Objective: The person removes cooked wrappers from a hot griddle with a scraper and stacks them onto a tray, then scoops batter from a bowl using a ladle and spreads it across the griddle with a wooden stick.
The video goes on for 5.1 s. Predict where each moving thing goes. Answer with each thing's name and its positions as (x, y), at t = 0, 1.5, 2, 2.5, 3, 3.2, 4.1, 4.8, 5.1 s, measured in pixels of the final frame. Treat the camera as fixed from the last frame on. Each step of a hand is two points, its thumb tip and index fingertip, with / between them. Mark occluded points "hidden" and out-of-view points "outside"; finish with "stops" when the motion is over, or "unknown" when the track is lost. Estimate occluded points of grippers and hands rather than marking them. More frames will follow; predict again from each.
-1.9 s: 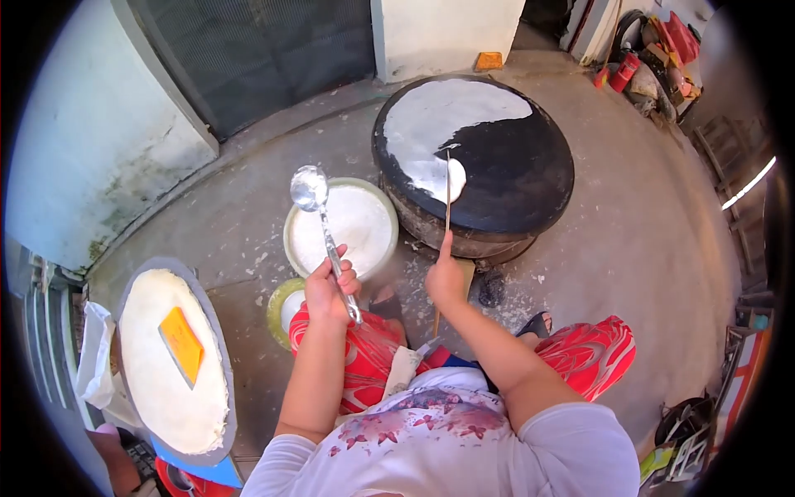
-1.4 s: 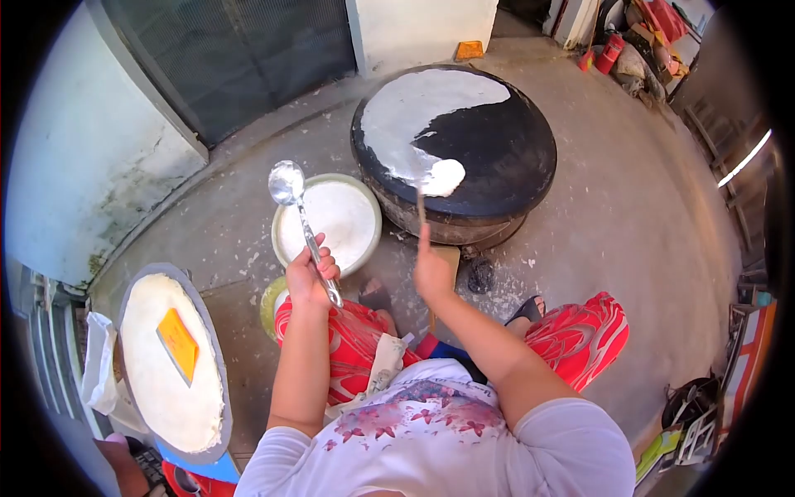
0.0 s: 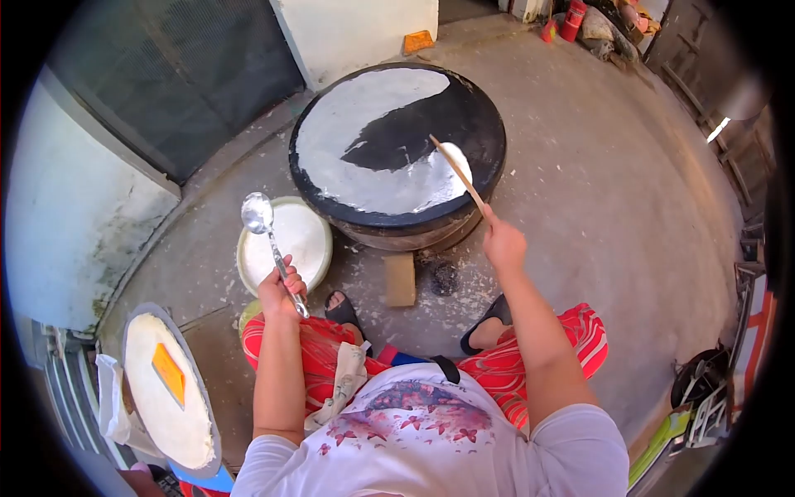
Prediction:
metal ladle: (272, 242) (301, 216) (298, 210) (302, 212) (297, 222) (294, 223) (290, 227) (286, 229) (283, 234)
wooden spreading stick: (467, 184) (468, 140) (499, 115) (484, 122) (468, 135) (479, 132) (411, 148) (390, 165) (403, 155)
left hand: (277, 266)/(287, 258) (300, 242)/(312, 231) (300, 240)/(312, 229) (302, 239)/(313, 229) (298, 247)/(310, 238) (297, 249)/(309, 238) (293, 254)/(305, 243) (289, 255)/(302, 247) (288, 258)/(299, 249)
right hand: (487, 232)/(483, 209) (515, 153)/(504, 138) (523, 134)/(511, 121) (507, 141)/(503, 135) (493, 156)/(489, 152) (497, 155)/(496, 150) (436, 161)/(430, 156) (422, 175)/(415, 171) (434, 188)/(422, 169)

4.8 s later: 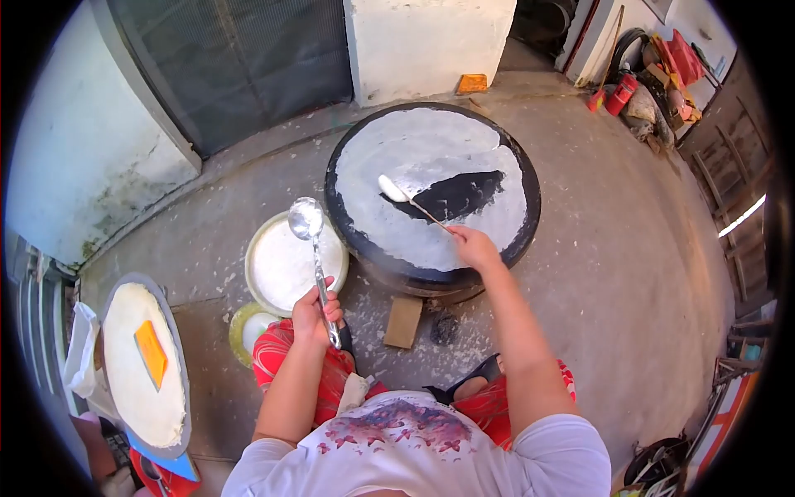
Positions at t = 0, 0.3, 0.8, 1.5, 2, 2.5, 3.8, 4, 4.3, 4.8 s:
metal ladle: (317, 258) (312, 262) (315, 262) (318, 262) (323, 259) (328, 260) (348, 262) (363, 264) (377, 246) (335, 240)
wooden spreading stick: (431, 217) (450, 216) (414, 240) (480, 234) (508, 231) (536, 235) (446, 266) (438, 265) (410, 273) (381, 276)
right hand: (459, 236)/(453, 230) (470, 255)/(464, 234) (449, 275)/(445, 255) (487, 271)/(489, 253) (514, 262)/(518, 249) (537, 263)/(532, 256) (460, 293)/(458, 283) (453, 288)/(450, 279) (421, 292)/(419, 282) (411, 295)/(408, 284)

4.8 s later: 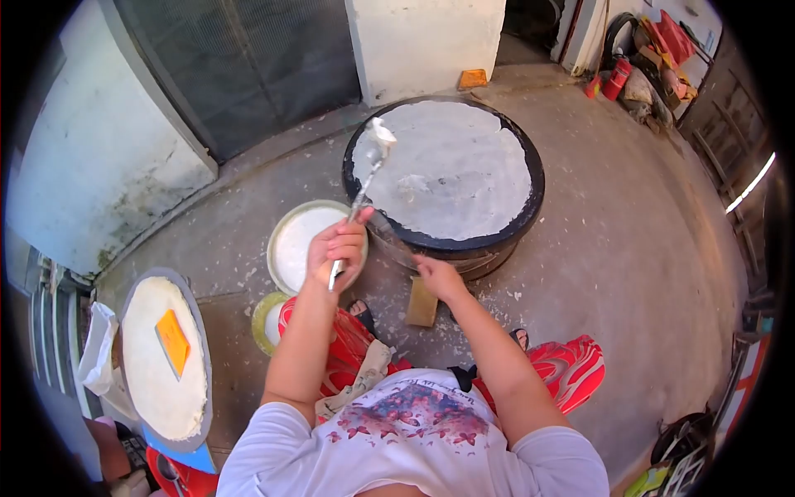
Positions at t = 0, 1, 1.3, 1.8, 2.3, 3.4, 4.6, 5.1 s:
metal ladle: (360, 196) (310, 273) stops
wooden spreading stick: (400, 246) (441, 248) (433, 246) (412, 221) (457, 234) (445, 222) (469, 169) (478, 164)
left hand: (343, 221)/(368, 211) (281, 226)/(286, 220) (346, 201)/(353, 196) (363, 202)/(370, 200) (366, 205)/(373, 205) (370, 208)/(377, 208) (379, 199)/(386, 199) (382, 200)/(389, 200)
right hand: (429, 262)/(426, 253) (473, 283)/(479, 262) (472, 279)/(474, 261) (461, 269)/(463, 252) (491, 279)/(493, 264) (482, 270)/(487, 248) (504, 222)/(503, 210) (505, 206)/(504, 198)

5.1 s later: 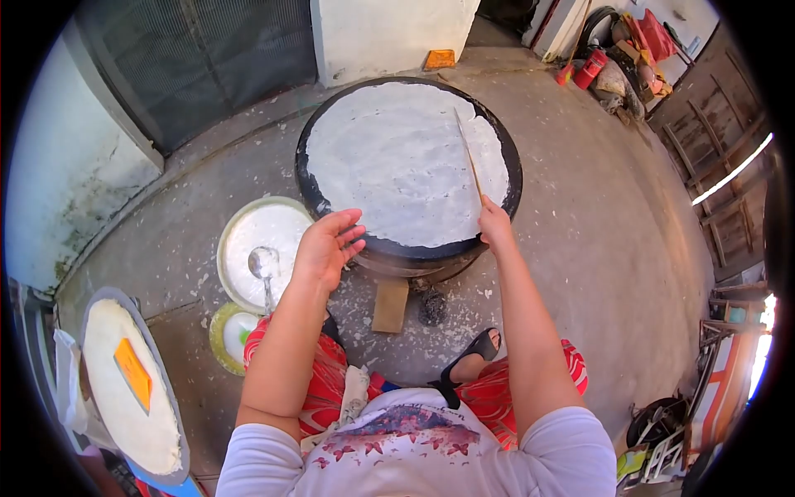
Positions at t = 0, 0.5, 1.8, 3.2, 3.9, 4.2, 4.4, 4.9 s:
wooden spreading stick: (475, 178) (469, 189) (491, 254) (326, 256) (307, 262) stops
orange scraper with metal blade: (133, 373) (133, 373) (133, 373) (133, 373) (133, 373) (133, 376) (131, 362) (131, 296)
left hand: (346, 215)/(355, 213) (348, 212)/(357, 211) (348, 222)/(357, 220) (360, 232)/(368, 227) (198, 243)/(195, 229) (141, 336)/(128, 344) (144, 365)/(140, 384) (130, 334)/(125, 330)
right hand: (484, 209)/(481, 198) (482, 224)/(477, 213) (491, 313)/(492, 297) (347, 293)/(346, 276) (384, 348)/(382, 341) (399, 345)/(396, 340) (396, 342)/(391, 338) (368, 328)/(371, 310)

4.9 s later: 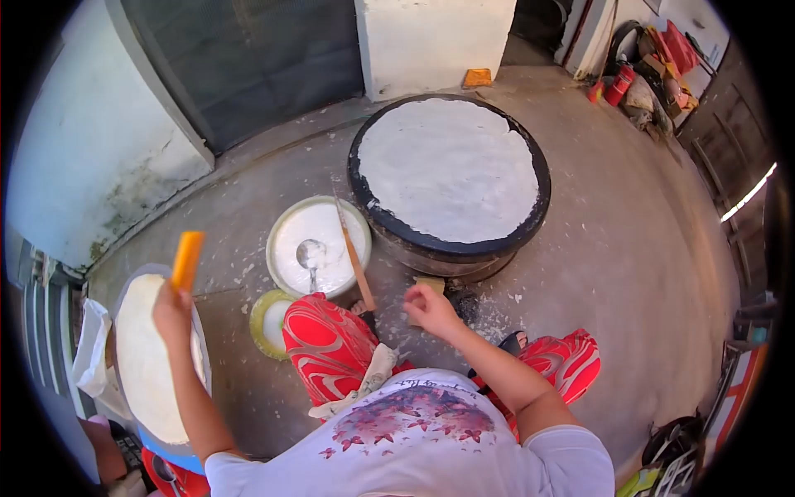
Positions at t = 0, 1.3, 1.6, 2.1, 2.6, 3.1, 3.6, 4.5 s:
orange scraper with metal blade: (186, 262) (527, 129) (502, 101) (370, 102) (414, 253) (555, 179) (465, 278) (368, 157)
left hand: (182, 292)/(177, 289) (345, 271)/(333, 255) (352, 240)/(337, 230) (347, 246)/(329, 239) (326, 293)/(311, 278) (311, 310)/(305, 293) (311, 313)/(305, 298) (319, 307)/(311, 286)
right hand: (406, 308)/(409, 292) (541, 136)/(551, 125) (517, 104)/(520, 91) (384, 97)/(371, 87) (401, 262)/(400, 260) (556, 188)/(566, 184) (472, 284)/(485, 276) (390, 173)/(390, 165)

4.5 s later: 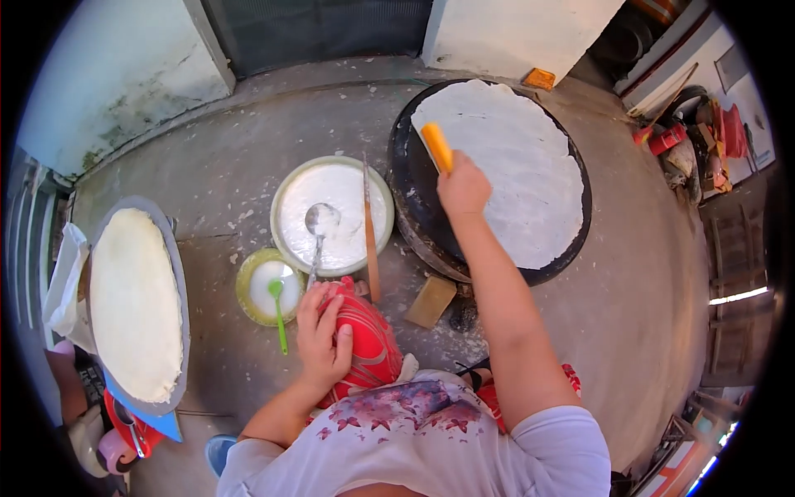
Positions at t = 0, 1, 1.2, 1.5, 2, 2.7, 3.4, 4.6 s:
orange scraper with metal blade: (436, 148) (474, 269) (490, 237) (493, 225) (531, 207) (521, 304) (491, 187) (245, 278)
thin round white wrapper: (507, 171) (507, 171) (507, 171) (507, 171) (547, 150) (484, 190) (361, 129) (123, 325)
left hand: (344, 326)/(339, 299) (463, 213)/(463, 212) (480, 197)/(479, 196) (503, 173)/(501, 172) (540, 144)/(543, 139) (405, 224)/(387, 207) (298, 41)/(310, 30) (154, 395)/(152, 390)
right hand: (453, 173)/(455, 162) (493, 291)/(491, 276) (502, 266)/(501, 251) (503, 253)/(502, 238) (538, 235)/(542, 218) (536, 326)/(541, 306) (519, 128)/(561, 89) (219, 212)/(205, 184)

